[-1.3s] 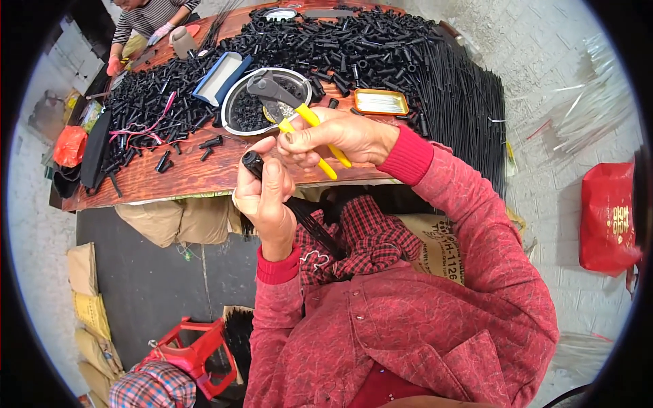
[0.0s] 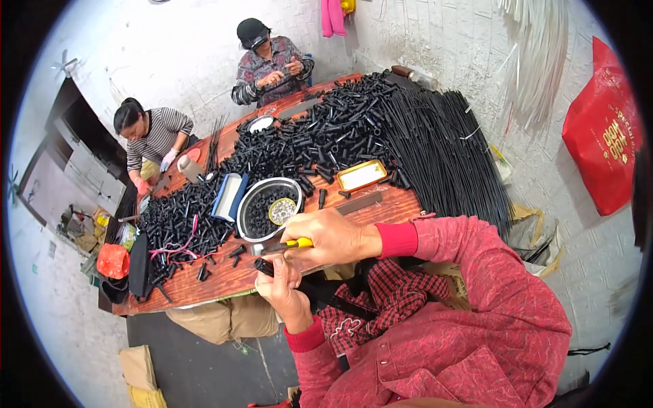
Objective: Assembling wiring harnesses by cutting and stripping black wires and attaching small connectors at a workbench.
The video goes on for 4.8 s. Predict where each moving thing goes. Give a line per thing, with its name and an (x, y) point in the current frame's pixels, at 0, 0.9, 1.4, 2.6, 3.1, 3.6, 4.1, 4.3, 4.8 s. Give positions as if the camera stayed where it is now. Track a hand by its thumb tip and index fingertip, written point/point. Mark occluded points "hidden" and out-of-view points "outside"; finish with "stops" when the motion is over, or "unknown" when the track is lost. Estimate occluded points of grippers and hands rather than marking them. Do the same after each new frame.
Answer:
yellow-handled cutting pliers: (288, 245) (288, 232) (286, 229) (285, 245) (280, 257) (283, 226) (308, 241) stops
left hand: (275, 257)/(280, 259) (267, 271)/(270, 243) (268, 266)/(269, 241) (275, 264)/(271, 243) (282, 260)/(282, 244) (271, 261)/(270, 238) stops
right hand: (291, 256)/(289, 242) (284, 258)/(279, 258) (279, 253)/(281, 257) (285, 251)/(286, 243) (296, 254)/(291, 241) (283, 249)/(284, 255) (315, 251)/(324, 255) (327, 247)/(334, 250) (314, 249)/(328, 254)

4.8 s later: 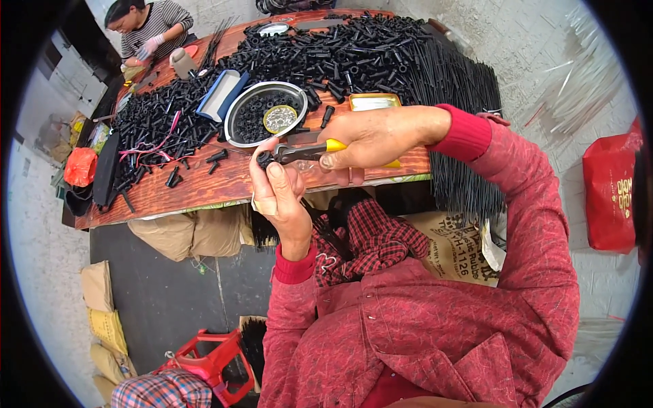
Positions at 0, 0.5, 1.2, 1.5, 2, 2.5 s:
yellow-handled cutting pliers: (321, 149) (317, 141) (318, 128) (316, 136) (310, 140) (346, 156)
black wire bundle with end connector: (309, 212) (315, 217) (309, 212) (314, 212) (313, 210) (285, 218)
left hand: (270, 164)/(274, 141) (277, 161)/(273, 141) (256, 160)/(264, 133) (269, 159)/(276, 137) (268, 155)/(267, 135) (231, 189)/(247, 174)
right hand: (327, 164)/(338, 175) (332, 154)/(331, 145) (334, 141)/(329, 123) (336, 145)/(343, 130) (324, 153)/(327, 139) (357, 164)/(356, 147)

